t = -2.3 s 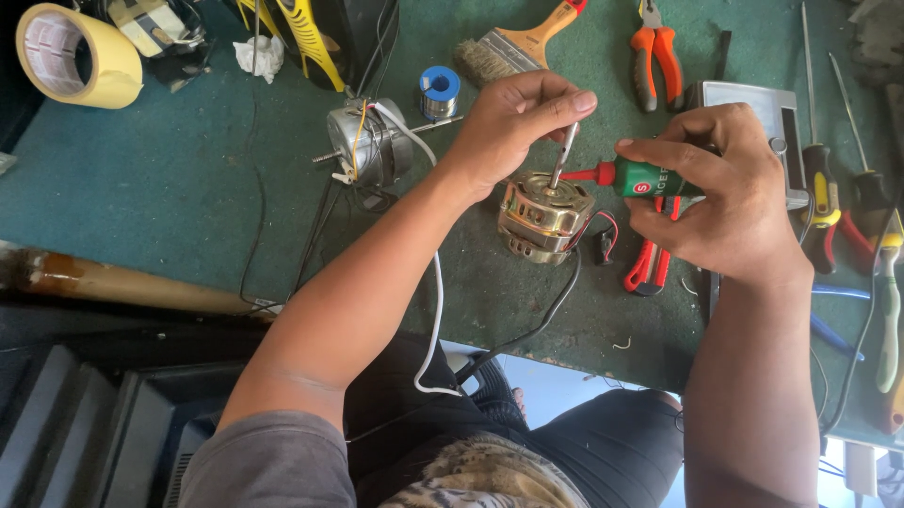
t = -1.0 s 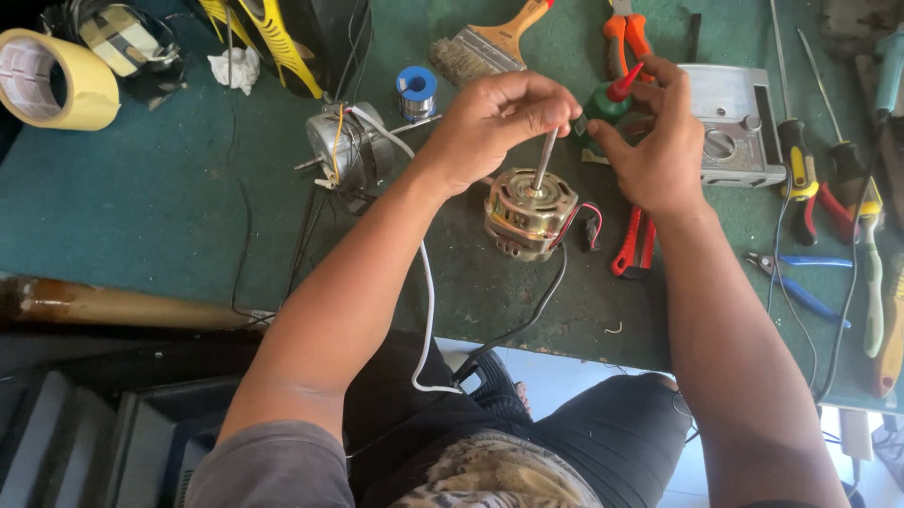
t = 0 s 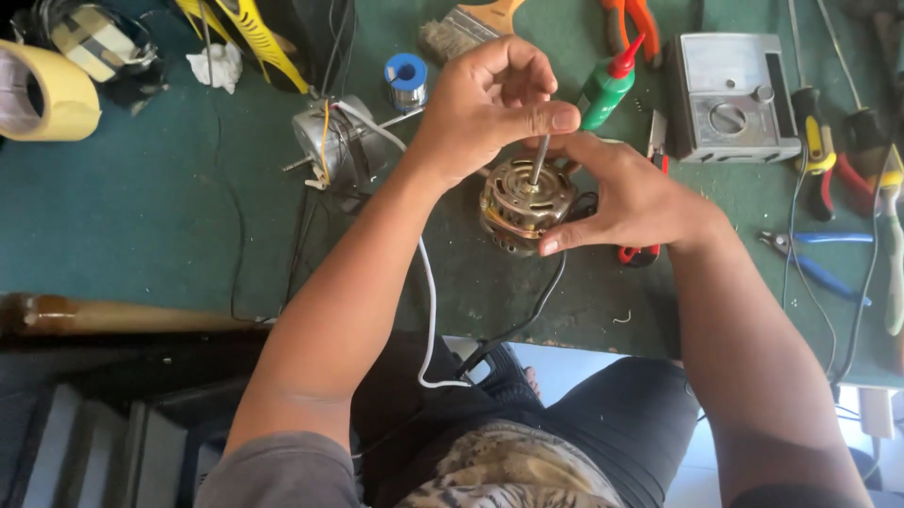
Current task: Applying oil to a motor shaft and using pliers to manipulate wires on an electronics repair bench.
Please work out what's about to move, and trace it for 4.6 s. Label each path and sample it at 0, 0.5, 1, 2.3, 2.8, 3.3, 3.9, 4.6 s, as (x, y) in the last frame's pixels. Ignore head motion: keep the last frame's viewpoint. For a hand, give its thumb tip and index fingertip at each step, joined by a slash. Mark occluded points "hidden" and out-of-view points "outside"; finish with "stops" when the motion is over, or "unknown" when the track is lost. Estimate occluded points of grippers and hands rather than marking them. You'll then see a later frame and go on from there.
crumpled white tissue: (215, 66) (215, 66) (215, 66) (196, 52) (366, 66) (662, 91) (571, 112) (543, 157)
left hand: (576, 117)/(544, 95) (580, 119)/(588, 88) (587, 146)/(611, 99) (177, 73)/(183, 62) unknown
right hand: (545, 248)/(527, 145) (539, 251)/(541, 107) (549, 256)/(545, 112) (609, 195)/(571, 119) unknown

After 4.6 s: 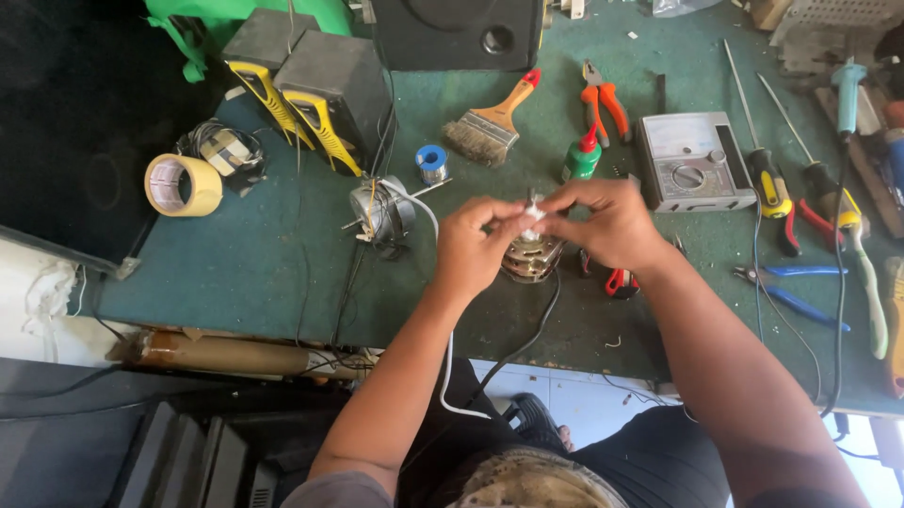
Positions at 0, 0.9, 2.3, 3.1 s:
crumpled white tissue: (534, 217) (532, 215) (533, 230) (559, 180)
left hand: (529, 217)/(522, 209) (533, 214)/(522, 195) (534, 229)/(520, 205) (553, 196)/(562, 180)
right hand: (534, 231)/(537, 208) (536, 228)/(543, 209) (537, 242)/(544, 225) (560, 196)/(564, 185)

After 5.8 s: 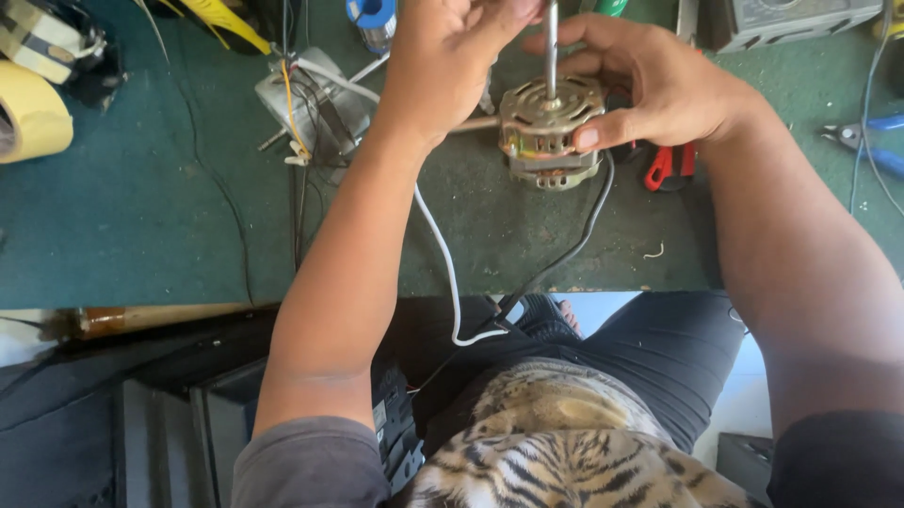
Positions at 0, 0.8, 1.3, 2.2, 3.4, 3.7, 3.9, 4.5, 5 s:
green oil bottle with red nozzle: (610, 6) (610, 6) (610, 6) (610, 6) (610, 6) (610, 6) (610, 6) (610, 6) outside
right hand: (580, 146)/(531, 46) (574, 154)/(531, 53) (578, 162)/(532, 61) (577, 163)/(530, 61) (579, 165)/(534, 65) (580, 167)/(536, 65) (580, 163)/(535, 45) (634, 127)/(572, 6) outside

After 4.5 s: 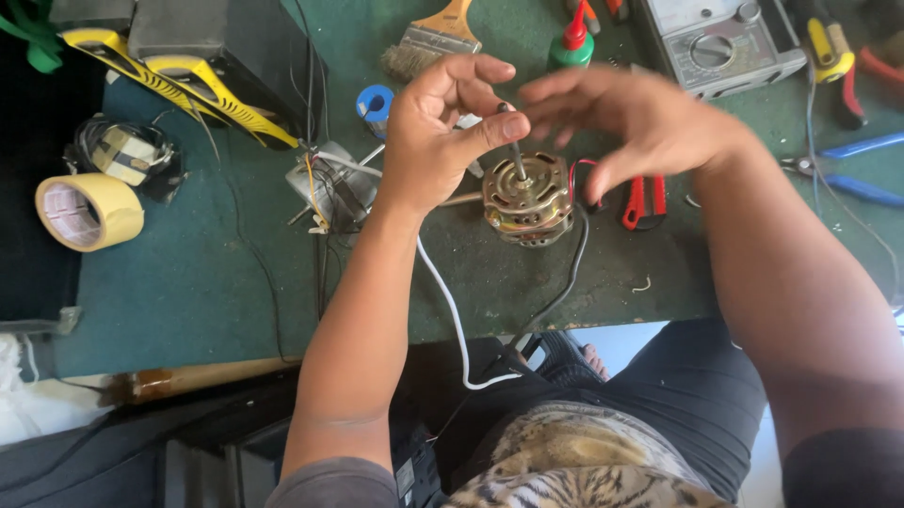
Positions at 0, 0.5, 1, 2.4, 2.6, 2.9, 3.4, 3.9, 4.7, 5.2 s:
green oil bottle with red nozzle: (571, 48) (589, 52) (594, 24) hidden hidden hidden hidden hidden outside outside
brass-coloured electric motor: (528, 199) (540, 180) (540, 180) (528, 183) (559, 199) (553, 175) (542, 130) stops
black motor cable with coloured wire ends: (559, 296) (559, 296) (559, 296) (559, 296) (559, 296) (559, 296) (581, 275) (557, 269) (520, 243) (485, 242)
left hand: (525, 122)/(507, 80) (542, 125)/(526, 77) (524, 134)/(524, 94) (547, 154)/(540, 183) (545, 240)/(534, 264) (550, 235)/(527, 263) (564, 355)/(543, 321) (566, 292)/(564, 280) (702, 375)/(695, 276) (594, 329)/(600, 317)
right hand: (592, 184)/(532, 96) (565, 81)/(601, 9) (566, 41)/outside (682, 244)/(682, 237) (706, 241)/(710, 239) (691, 238)/(692, 241) (670, 246)/(678, 248) (606, 404)/(599, 364) (726, 370)/(685, 338) (608, 310)/(608, 285)

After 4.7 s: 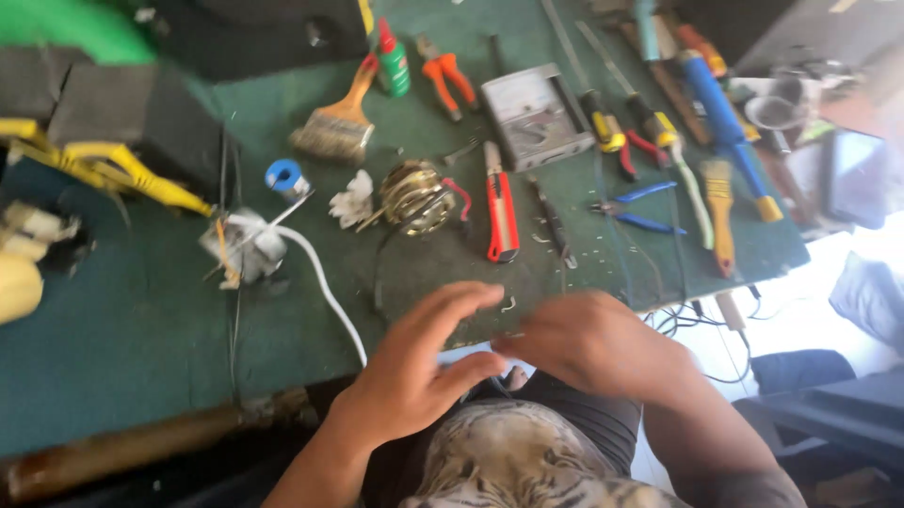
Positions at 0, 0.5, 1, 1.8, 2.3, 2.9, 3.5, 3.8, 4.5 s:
black motor cable with coloured wire ends: (379, 282) (369, 285) (338, 306) (343, 295) (342, 296) (338, 304) (343, 295) (345, 295) (351, 281)
left hand: (490, 354)/(490, 293) (460, 346)/(465, 335) (449, 326)/(445, 309) (447, 304)/(442, 294) (439, 302)/(438, 290) (431, 303)/(429, 284) (444, 309)/(434, 288) (451, 313)/(436, 288) (425, 299)/(432, 282)
right hand: (519, 353)/(500, 337) (451, 324)/(449, 307) (456, 304)/(456, 289) (462, 290)/(469, 290) (457, 296)/(461, 296) (455, 296)/(454, 283) (460, 299)/(461, 266) (464, 297)/(467, 267) (585, 234)/(591, 215)

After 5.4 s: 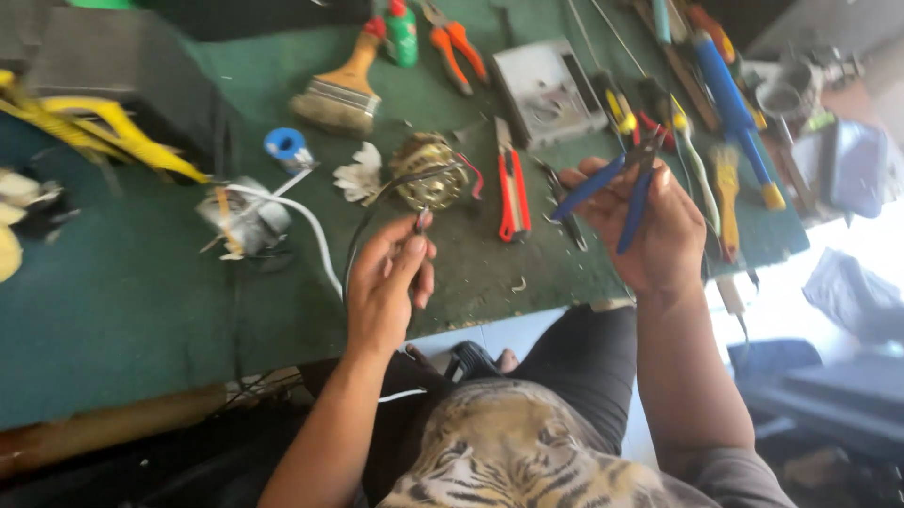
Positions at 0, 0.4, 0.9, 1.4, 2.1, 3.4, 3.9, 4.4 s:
black motor cable with coloured wire ends: (352, 247) (369, 192) (392, 154) (373, 117) (383, 87) (329, 87) (335, 77) (356, 37)
blue-handled cutting pliers: (621, 181) (586, 256) (573, 290) (505, 263) (487, 104) (474, 118) stops
left hand: (417, 239)/(426, 219) (383, 221)/(390, 197) (365, 167)/(373, 144) (340, 56)/(348, 18) (394, 89)/(392, 72) (413, 114)/(414, 106) (417, 119)/(419, 110) (413, 101)/(406, 95)
right hand: (659, 173)/(624, 183) (551, 259)/(576, 243) (536, 272)/(544, 261) (512, 269)/(515, 262) (468, 119)/(481, 71) (453, 123)/(461, 89) (452, 132)/(459, 99) (469, 116)/(469, 116)

